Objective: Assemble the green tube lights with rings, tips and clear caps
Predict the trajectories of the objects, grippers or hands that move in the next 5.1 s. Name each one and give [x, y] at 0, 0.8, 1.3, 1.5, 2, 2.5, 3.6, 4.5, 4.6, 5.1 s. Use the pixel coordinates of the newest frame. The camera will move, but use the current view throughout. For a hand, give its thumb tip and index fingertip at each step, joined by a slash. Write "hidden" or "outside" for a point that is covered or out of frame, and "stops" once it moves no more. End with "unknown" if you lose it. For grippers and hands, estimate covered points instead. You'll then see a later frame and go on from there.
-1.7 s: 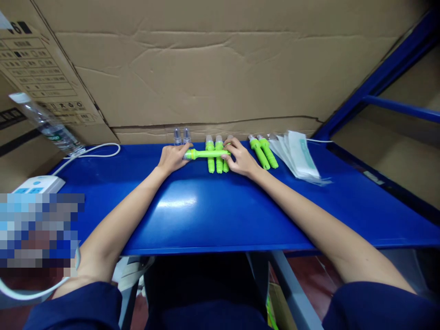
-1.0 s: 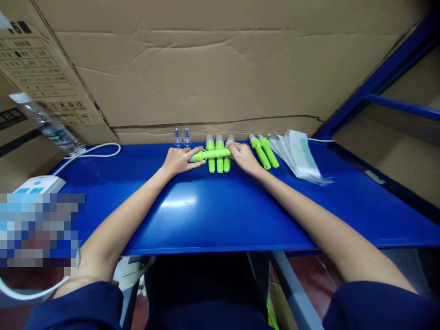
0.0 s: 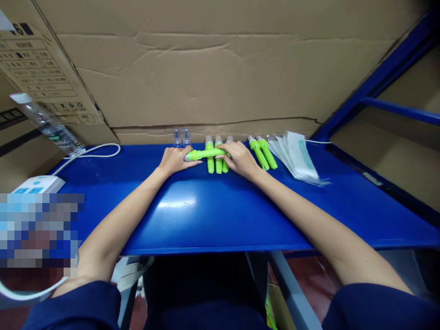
green tube light: [205, 154] [207, 161] [205, 158] [203, 160] [208, 162] [211, 162] [246, 143] [236, 154] stops
left hand: [200, 162]/[190, 152] [196, 164]/[191, 155] [195, 161]/[191, 153] [196, 163]/[191, 154] [196, 166]/[193, 156] [198, 168]/[194, 157] [186, 149]/[187, 141] [180, 150]/[181, 146] [179, 150]/[180, 146] [181, 149]/[180, 137]
right hand: [218, 155]/[215, 151] [211, 152]/[220, 168] [211, 155]/[213, 154] [207, 163]/[211, 157] [205, 165]/[211, 163] [205, 164]/[213, 170] [250, 145]/[256, 147] [237, 154]/[242, 155] [238, 152]/[242, 154] [252, 147]/[256, 140]

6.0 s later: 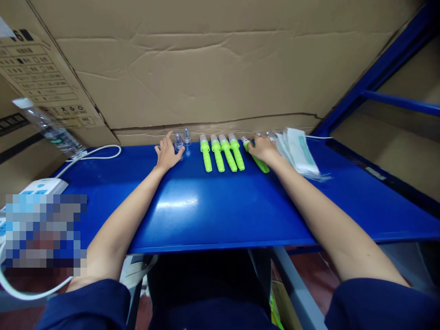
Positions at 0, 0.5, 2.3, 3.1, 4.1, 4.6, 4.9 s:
green tube light: [256, 155] [255, 155] [235, 143] [216, 150] [216, 156] [207, 146] [205, 148]
clear plastic cap: [178, 141] [178, 144] [171, 134] [190, 138] [204, 157] [186, 150] [181, 150]
left hand: [183, 147]/[173, 129] [183, 149]/[176, 130] [180, 133]/[167, 130] [202, 143]/[184, 133] [215, 164]/[208, 149] [199, 152]/[191, 146] [188, 142]/[185, 148]
right hand: [249, 143]/[251, 140] [244, 151]/[254, 140] [230, 144]/[229, 127] [213, 155]/[212, 140] [217, 154]/[215, 155] [219, 147]/[219, 139] [220, 151]/[218, 145]

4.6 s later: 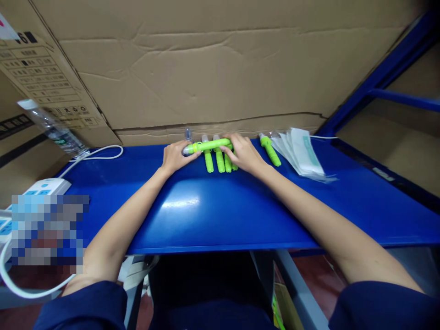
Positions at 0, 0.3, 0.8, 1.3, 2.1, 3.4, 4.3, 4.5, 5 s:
green tube light: [234, 163] [234, 163] [234, 163] [234, 163] [234, 163] [234, 163] [234, 163] [234, 163] [226, 153]
green tube light: [208, 156] [208, 156] [208, 156] [208, 156] [208, 156] [208, 156] [208, 156] [208, 156] [199, 154]
green tube light: [219, 156] [219, 156] [219, 156] [219, 156] [219, 156] [219, 156] [219, 156] [219, 156] [210, 154]
green tube light: [228, 160] [228, 160] [228, 160] [228, 160] [228, 160] [228, 160] [228, 160] [228, 160] [218, 153]
green tube light: [208, 146] [206, 148] [208, 150] [210, 150] [209, 150] [267, 127] [243, 152] [243, 152] [235, 153]
clear plastic cap: [188, 150] [182, 150] hidden hidden hidden [250, 139] [245, 138] [244, 137] [232, 138]
left hand: [200, 152]/[193, 146] [189, 142]/[186, 148] [185, 139]/[184, 152] [187, 142]/[185, 152] [191, 142]/[189, 152] [194, 150]/[193, 146] [192, 151]/[191, 150] [192, 151]/[191, 149] [191, 151]/[190, 145]
right hand: [221, 147]/[221, 139] [222, 151]/[220, 145] [224, 150]/[222, 148] [222, 139]/[234, 152] [218, 142]/[225, 152] [267, 115]/[271, 122] [237, 152]/[245, 159] [235, 154]/[245, 147] [229, 156]/[234, 144]

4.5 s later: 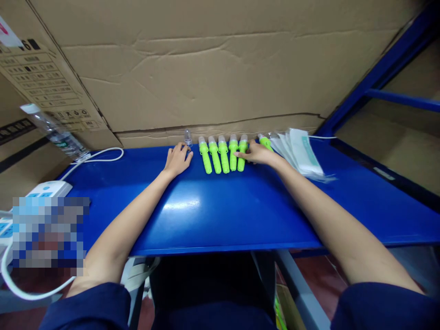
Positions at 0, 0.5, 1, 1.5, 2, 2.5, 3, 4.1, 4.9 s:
green tube light: [233, 153] [225, 155] [224, 148] stops
green tube light: [242, 153] [236, 154] [234, 145] stops
green tube light: [267, 144] [267, 144] [266, 142] [266, 141] [260, 151] [258, 152] [245, 140] [208, 153] [210, 159]
clear plastic cap: [243, 138] [232, 139] stops
clear plastic cap: [188, 138] [188, 138] [187, 136] [178, 144] [176, 147] [177, 146] [179, 146] [197, 156] [182, 158]
left hand: [192, 153]/[191, 151] [190, 153]/[190, 147] [182, 147]/[189, 136] [172, 150]/[179, 140] [177, 154]/[179, 145] [180, 151]/[179, 143] [186, 146]/[174, 144] [203, 162]/[200, 149] [192, 161]/[186, 149]
right hand: [234, 155]/[245, 149] [229, 157]/[233, 145] [249, 140]/[252, 137] [264, 146]/[263, 138] [246, 147]/[247, 140] [247, 151]/[252, 141] [236, 150]/[235, 133] [207, 162]/[208, 148] [220, 157]/[218, 147]

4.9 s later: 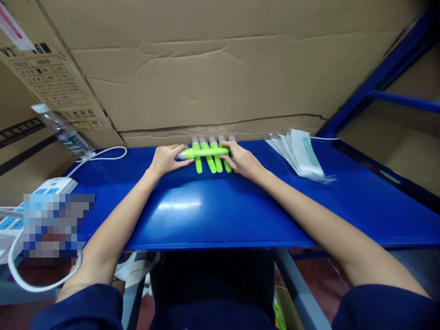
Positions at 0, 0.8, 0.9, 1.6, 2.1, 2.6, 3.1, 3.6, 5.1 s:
left hand: [193, 160]/[187, 148] [194, 164]/[184, 154] stops
right hand: [220, 156]/[219, 146] [219, 162]/[218, 156] [219, 161]/[218, 156] [221, 162]/[218, 156] [221, 162]/[219, 156] [220, 164]/[218, 158] [218, 158]/[217, 163] [222, 153]/[218, 141] [216, 156]/[217, 150]

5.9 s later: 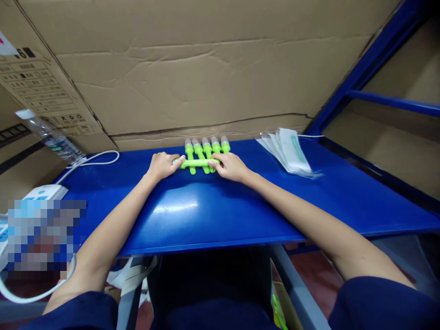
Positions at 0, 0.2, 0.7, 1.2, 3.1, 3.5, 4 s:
green tube light: [198, 163] [198, 162] [197, 162] [197, 160] [245, 145] [236, 153] [236, 154]
clear plastic cap: [175, 161] [175, 161] [175, 161] [175, 161] [231, 140] stops
left hand: [183, 157]/[178, 162] [182, 156]/[177, 160] [183, 157]/[175, 161] [182, 156]/[175, 161] [192, 164]/[195, 162] stops
right hand: [210, 162]/[211, 165] [209, 159]/[215, 168] [209, 161]/[209, 163] [210, 164]/[206, 158] [247, 148]/[253, 157] [233, 158]/[242, 163] [274, 144]/[293, 134]

